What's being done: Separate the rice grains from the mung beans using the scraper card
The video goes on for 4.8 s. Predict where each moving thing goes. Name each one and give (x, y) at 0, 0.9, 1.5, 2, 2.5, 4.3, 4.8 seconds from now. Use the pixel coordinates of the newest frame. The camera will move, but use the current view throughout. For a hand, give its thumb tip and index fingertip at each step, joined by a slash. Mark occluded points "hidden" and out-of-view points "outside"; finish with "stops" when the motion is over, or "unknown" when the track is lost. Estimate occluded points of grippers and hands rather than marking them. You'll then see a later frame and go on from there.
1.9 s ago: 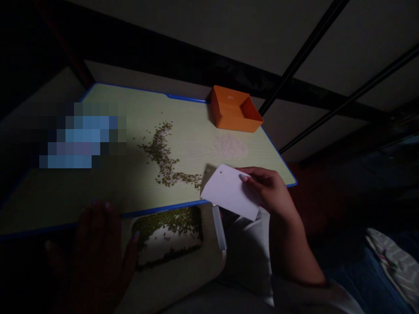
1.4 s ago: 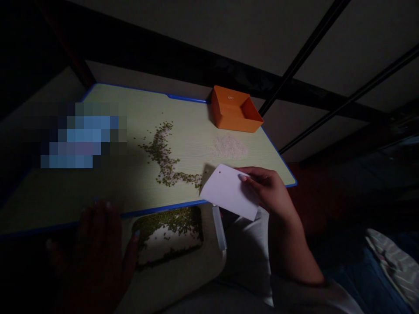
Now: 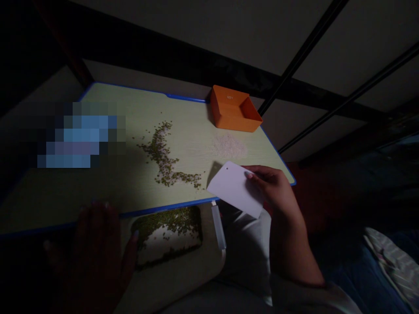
white plastic scraper card: (237, 189) (231, 190) (238, 188) (210, 221) (220, 212) (225, 180) (222, 171)
right hand: (246, 174)/(240, 170) (239, 176)/(232, 172) (257, 182)/(252, 176) (232, 254)/(212, 235) (239, 239)/(222, 226) (244, 198)/(234, 185) (239, 188)/(227, 176)

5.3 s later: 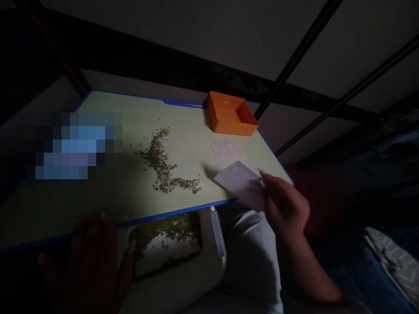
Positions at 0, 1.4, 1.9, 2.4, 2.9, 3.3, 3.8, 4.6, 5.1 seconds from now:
white plastic scraper card: (242, 184) (231, 187) (231, 183) (221, 187) (237, 198) (234, 197) (229, 195) (226, 194) (225, 193)
right hand: (262, 186)/(257, 173) (257, 207)/(251, 192) (245, 174)/(239, 167) (237, 178)/(231, 171) (249, 185)/(246, 180) (246, 184)/(242, 179) (241, 183)/(236, 178) (238, 181)/(234, 177) (236, 179)/(232, 175)

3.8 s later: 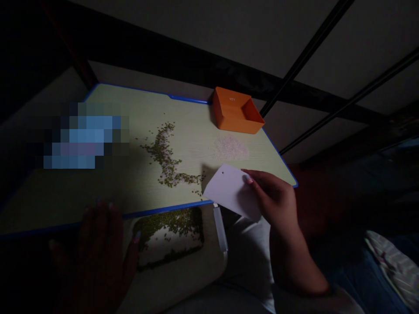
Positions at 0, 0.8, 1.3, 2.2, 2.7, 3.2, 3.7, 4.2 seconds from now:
white plastic scraper card: (233, 191) (230, 190) (229, 189) (223, 186) (213, 185) (219, 186) (246, 207) (227, 212)
right hand: (246, 180)/(241, 174) (243, 178)/(239, 174) (241, 175)/(237, 171) (236, 173)/(232, 170) (225, 172)/(219, 168) (237, 176)/(232, 172) (264, 221)/(256, 211) (254, 232)/(239, 218)

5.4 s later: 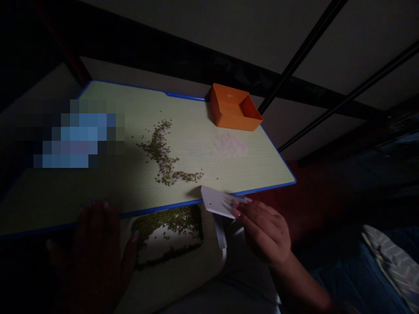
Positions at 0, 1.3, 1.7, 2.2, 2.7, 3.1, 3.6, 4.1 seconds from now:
white plastic scraper card: (225, 203) (240, 182) (237, 191) (228, 191) (226, 195) (224, 198) (219, 202) (216, 198)
right hand: (246, 222)/(233, 213) (257, 176)/(253, 167) (257, 190)/(253, 178) (249, 190)/(241, 175) (248, 193)/(241, 180) (246, 197)/(239, 183) (242, 199)/(234, 186) (237, 196)/(229, 184)

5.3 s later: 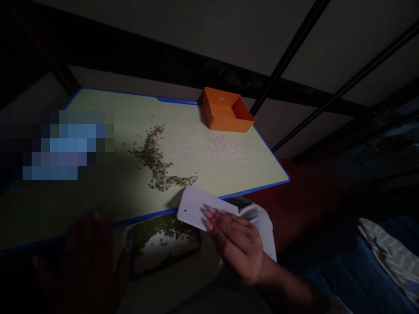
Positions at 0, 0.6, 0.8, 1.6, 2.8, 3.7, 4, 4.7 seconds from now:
white plastic scraper card: (205, 210) (215, 198) (216, 196) (222, 174) (222, 169) (224, 174) (214, 177) (206, 161)
right hand: (219, 239)/(205, 228) (228, 226)/(213, 214) (226, 221)/(213, 211) (236, 187)/(225, 183) (236, 183)/(225, 174) (243, 187)/(235, 180) (233, 189)/(221, 181) (224, 171)/(210, 164)

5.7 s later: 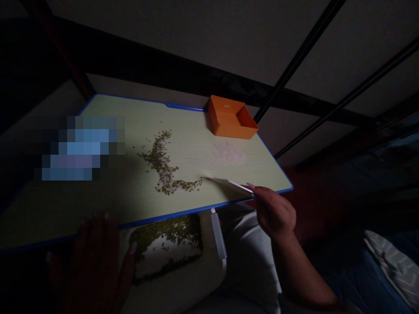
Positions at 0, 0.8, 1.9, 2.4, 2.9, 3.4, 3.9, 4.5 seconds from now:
white plastic scraper card: (239, 186) (227, 182) (225, 182) (223, 186) (228, 188) (217, 204) (232, 183) (225, 189)
right hand: (254, 198)/(247, 188) (245, 195)/(238, 185) (243, 195)/(236, 184) (245, 197)/(234, 188) (249, 202)/(240, 191) (245, 219)/(229, 207) (252, 189)/(244, 178) (245, 198)/(231, 190)

